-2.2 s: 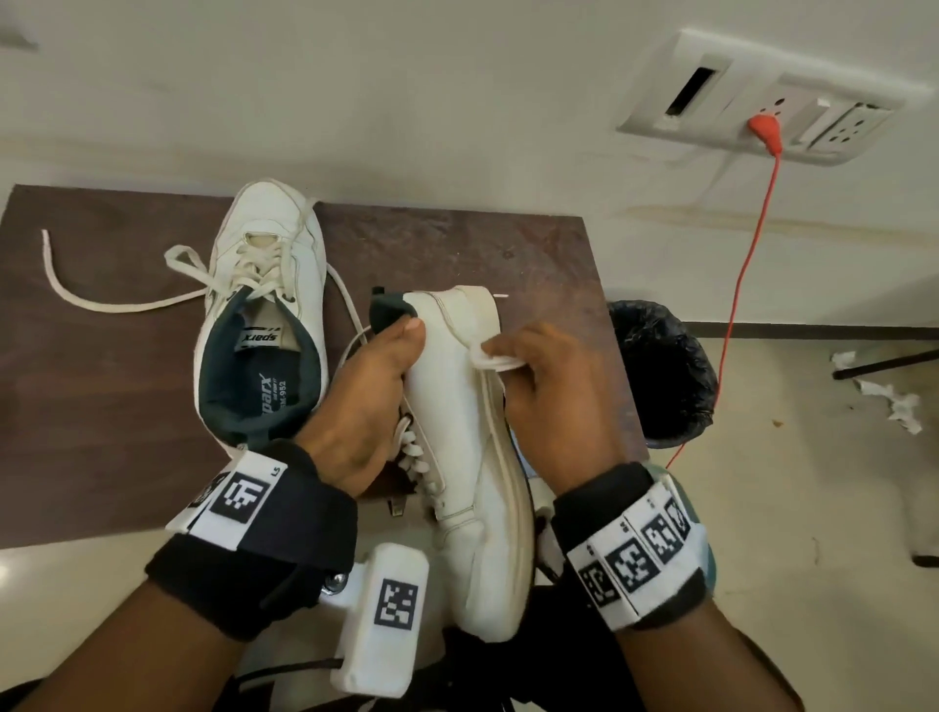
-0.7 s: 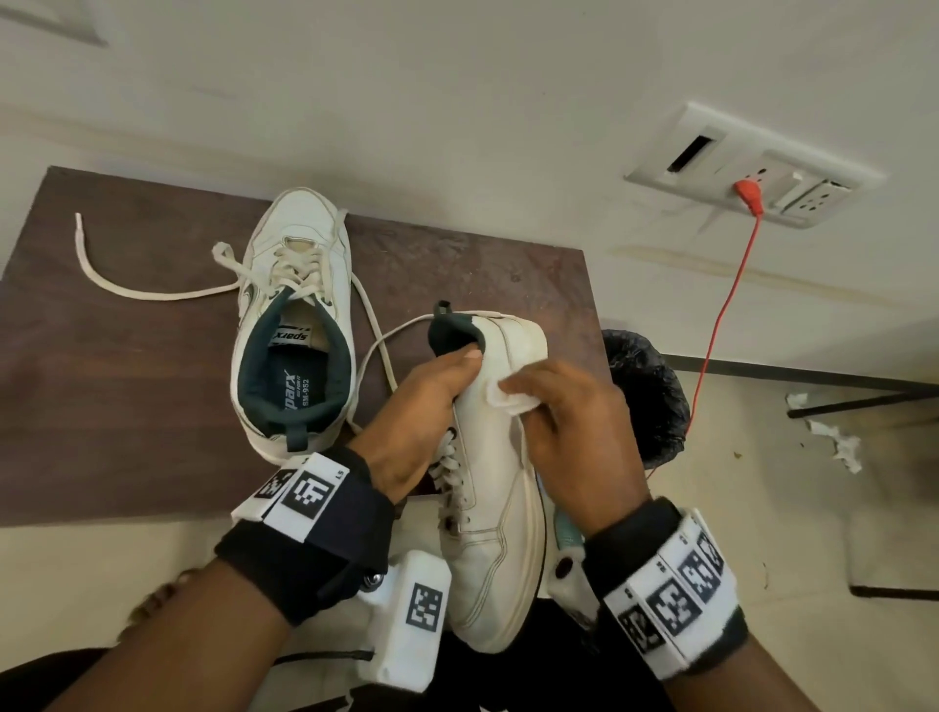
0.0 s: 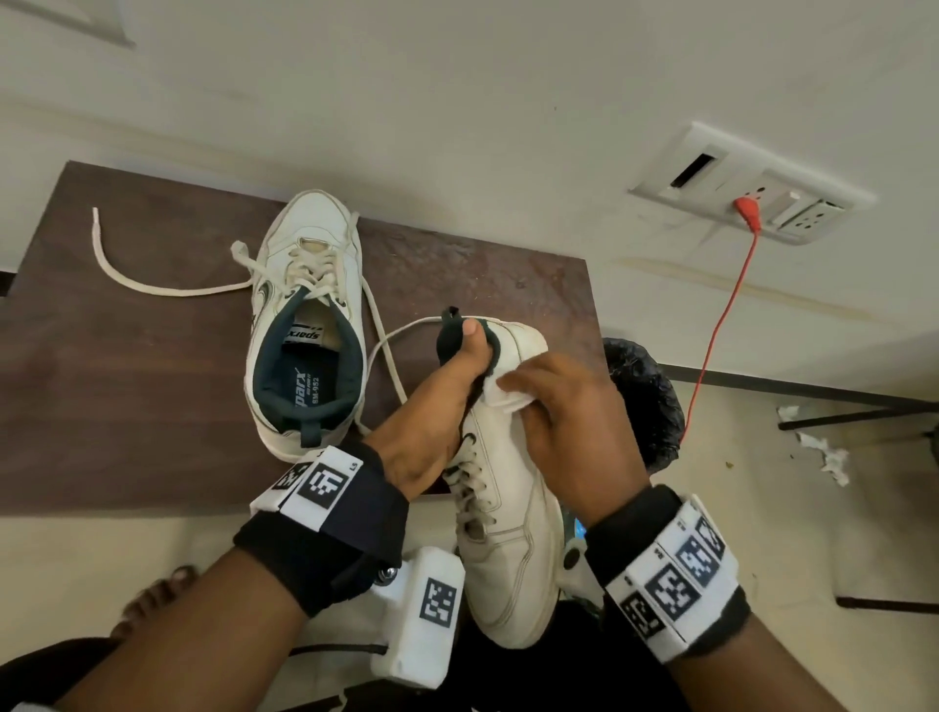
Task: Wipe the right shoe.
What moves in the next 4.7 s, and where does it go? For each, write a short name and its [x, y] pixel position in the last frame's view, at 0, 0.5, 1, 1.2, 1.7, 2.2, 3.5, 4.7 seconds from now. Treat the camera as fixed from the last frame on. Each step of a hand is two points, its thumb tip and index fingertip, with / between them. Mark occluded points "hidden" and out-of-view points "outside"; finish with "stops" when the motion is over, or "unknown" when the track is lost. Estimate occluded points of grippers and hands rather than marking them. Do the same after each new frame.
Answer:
white sneaker with green lining: [502, 470] [499, 470] [501, 464] [501, 465] [495, 476] [493, 475] [467, 426] [474, 392]
crumpled white wipe: [506, 396] [492, 413] [496, 481] [489, 447] [491, 491] [529, 428] [515, 439] [522, 438]
left hand: [482, 326]/[536, 359] [470, 321]/[518, 362] [471, 313]/[525, 347] [488, 324]/[528, 359] [498, 360]/[519, 362] [477, 377]/[481, 345] [468, 407]/[473, 342] [505, 559]/[480, 408]
right hand: [526, 395]/[498, 383] [502, 413]/[483, 406] [533, 492]/[495, 487] [516, 459]/[495, 454] [529, 502]/[486, 492] [533, 426]/[513, 419] [523, 438]/[500, 431] [527, 439]/[507, 429]

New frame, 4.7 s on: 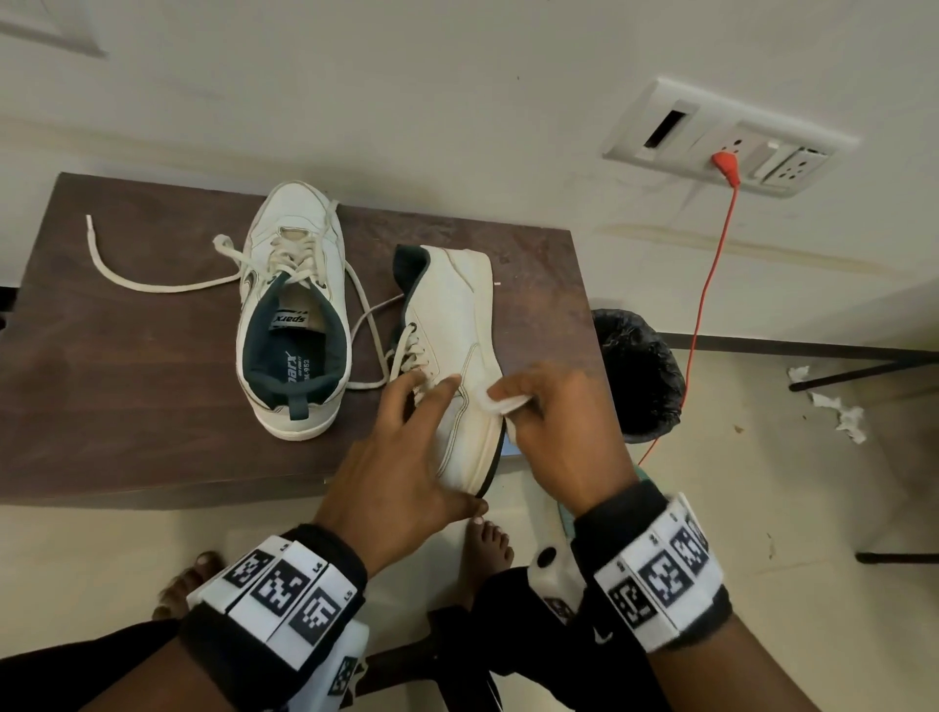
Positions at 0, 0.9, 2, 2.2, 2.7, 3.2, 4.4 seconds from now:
white sneaker with green lining: [452, 360] [470, 334] [500, 334] [520, 346] [477, 311] [480, 315] [474, 300]
crumpled white wipe: [502, 401] [513, 389] [529, 396] [517, 446] [493, 413] [537, 366] [506, 379]
left hand: [491, 514]/[459, 374] [506, 484]/[488, 396] [535, 490]/[507, 391] [523, 487]/[509, 396] [495, 447]/[465, 365] [449, 432]/[476, 349] [477, 430]/[475, 339]
right hand: [507, 401]/[487, 393] [527, 388]/[505, 378] [541, 396]/[520, 385] [530, 449]/[512, 439] [508, 414]/[488, 403] [543, 373]/[531, 359] [522, 374]/[509, 365]

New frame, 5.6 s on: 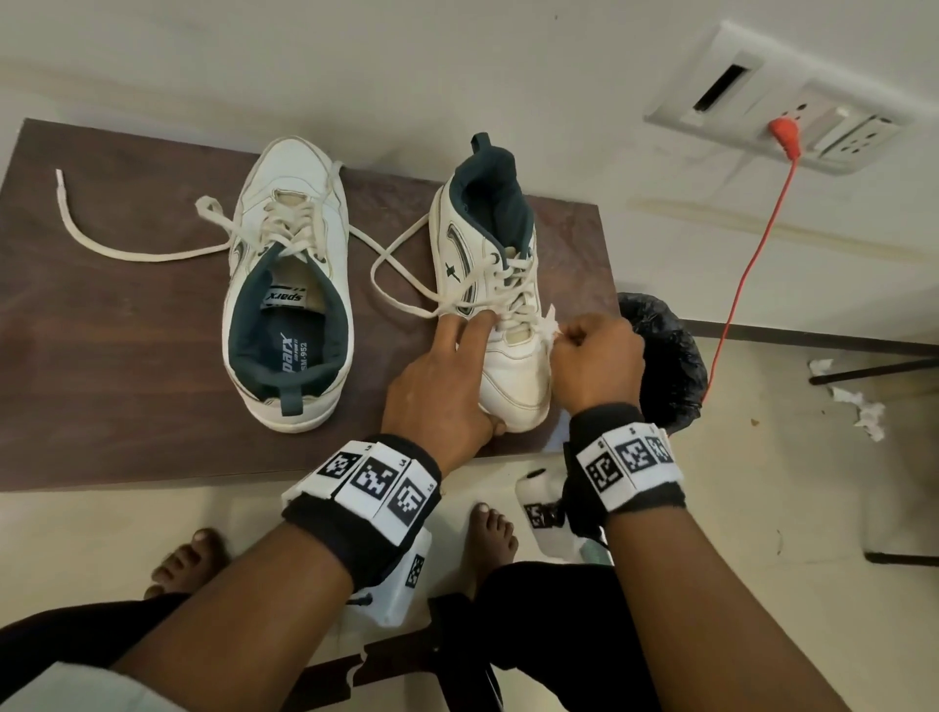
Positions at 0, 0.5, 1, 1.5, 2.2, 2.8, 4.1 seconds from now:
white sneaker with green lining: [491, 279] [492, 277] [491, 279] [493, 277] [495, 281] [490, 275] [492, 308]
crumpled white wipe: [547, 332] [541, 352] [534, 371] [515, 400] [514, 430] [531, 427] [601, 376]
left hand: [503, 428]/[496, 324] [486, 382]/[495, 319] [502, 422]/[497, 322] [497, 419]/[497, 327] [497, 415]/[497, 325] [495, 402]/[499, 319] [484, 337]/[496, 301]
right hand: [572, 336]/[559, 351] [491, 380]/[482, 386] [554, 362]/[544, 351] [529, 403]/[523, 390] [524, 429]/[526, 416] [543, 413]/[545, 402] [611, 381]/[613, 365]

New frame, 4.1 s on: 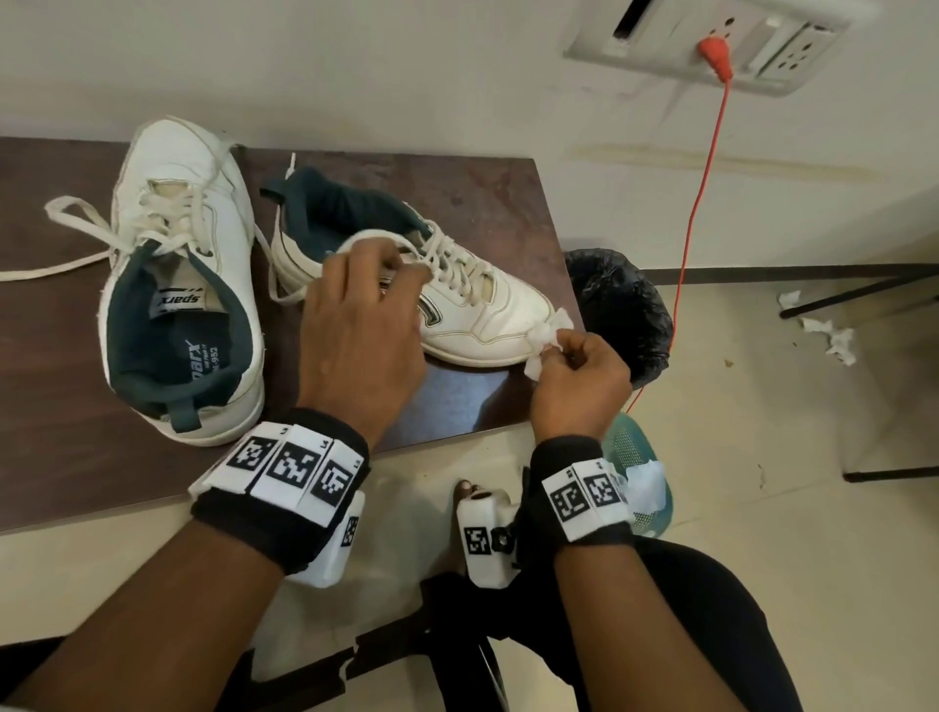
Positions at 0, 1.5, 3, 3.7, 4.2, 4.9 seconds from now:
white sneaker with green lining: [414, 282] [418, 296] stops
crumpled white wipe: [546, 339] [546, 332] [457, 328] [451, 337] [447, 344] [445, 354]
left hand: [410, 315]/[417, 274] [423, 318]/[396, 317] [415, 339]/[409, 317] [417, 343]/[412, 292] [420, 342]/[408, 286] [350, 297]/[320, 249]
right hand: [557, 343]/[558, 326] [551, 341]/[549, 329] [466, 312]/[463, 298] [440, 347]/[428, 339] [455, 351]/[443, 344] [455, 337]/[455, 334]

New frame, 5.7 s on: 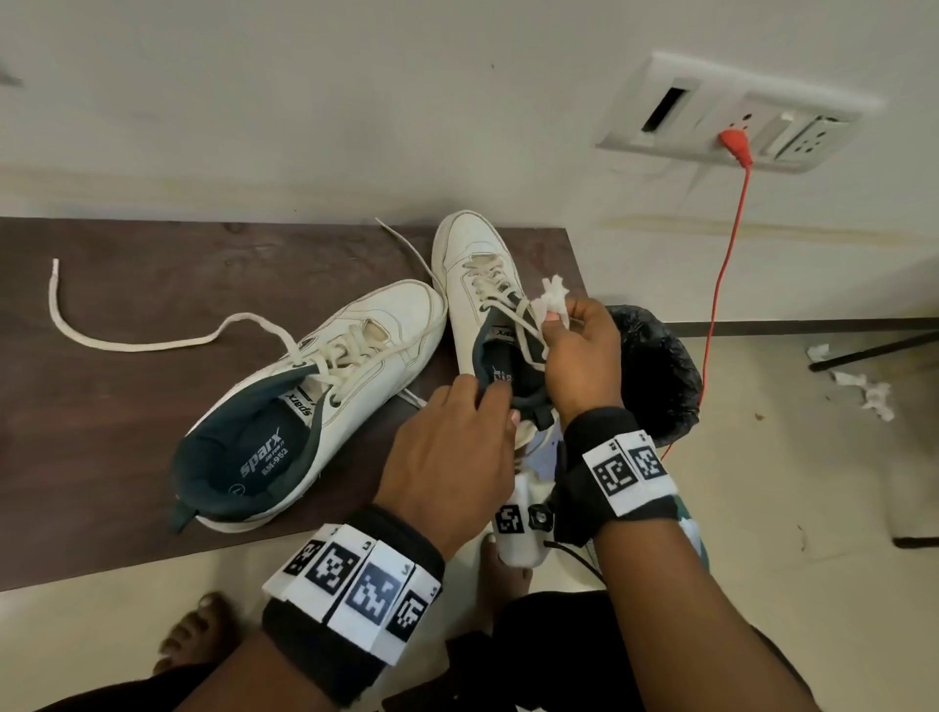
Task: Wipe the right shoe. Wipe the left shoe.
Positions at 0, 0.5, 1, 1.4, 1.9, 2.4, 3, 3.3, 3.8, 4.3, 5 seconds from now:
white sneaker with green lining: [311, 399] [319, 379] [325, 367] [314, 366] [314, 359] [316, 362] [301, 357] [292, 359] [283, 354] stops
crumpled white wipe: [550, 301] [521, 319] [345, 396] [319, 349] [254, 361] [282, 348] [237, 376] [252, 356] [224, 391] [266, 371] [273, 374]
left hand: [514, 406]/[509, 386] [386, 398]/[373, 404] [320, 436]/[315, 433] [275, 386]/[265, 426] [259, 381]/[279, 338] [272, 377]/[304, 337] [236, 376]/[274, 323] [225, 365]/[256, 326] [205, 369]/[245, 326] [194, 348]/[219, 328] [197, 347]/[225, 321]
right hand: [545, 309]/[545, 302] [522, 321]/[522, 312] [354, 397]/[357, 381] [332, 344]/[325, 328] [282, 361]/[266, 348] [305, 357]/[287, 346] [270, 386]/[253, 374] [282, 357]/[270, 344] [252, 396]/[237, 387] [285, 375]/[277, 365] [293, 371]/[281, 367]

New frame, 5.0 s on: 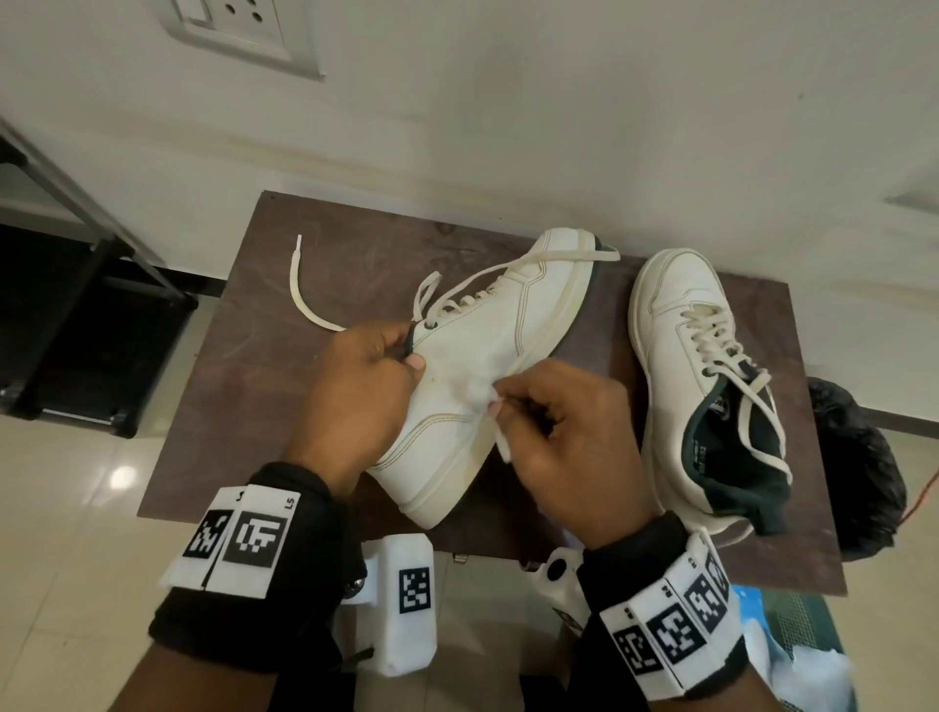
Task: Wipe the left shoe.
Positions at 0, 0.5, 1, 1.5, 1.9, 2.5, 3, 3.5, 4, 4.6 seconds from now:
white sneaker with green lining: [478, 367] [524, 319] [509, 315] [513, 316] [512, 322] [513, 321] [503, 316] [499, 314] [496, 317] [507, 320]
crumpled white wipe: [483, 396] [552, 361] [519, 417] [542, 367] [512, 425] [502, 432] [487, 386] [496, 362] [500, 452] [510, 442]
left hand: [417, 352]/[456, 336] [515, 342]/[492, 408] [493, 350]/[513, 339] [497, 428]/[517, 370] [492, 426]/[503, 303] [514, 432]/[511, 298] [488, 429]/[501, 305] [482, 444]/[509, 332] [484, 455]/[520, 338] [485, 445]/[528, 394]
right hand: [502, 398]/[493, 392] [568, 367]/[560, 355] [539, 413]/[521, 403] [559, 366]/[545, 355] [539, 428]/[520, 417] [536, 429]/[515, 420] [519, 381]/[493, 371] [518, 340]/[495, 338] [496, 438]/[492, 436] [535, 452]/[514, 427]

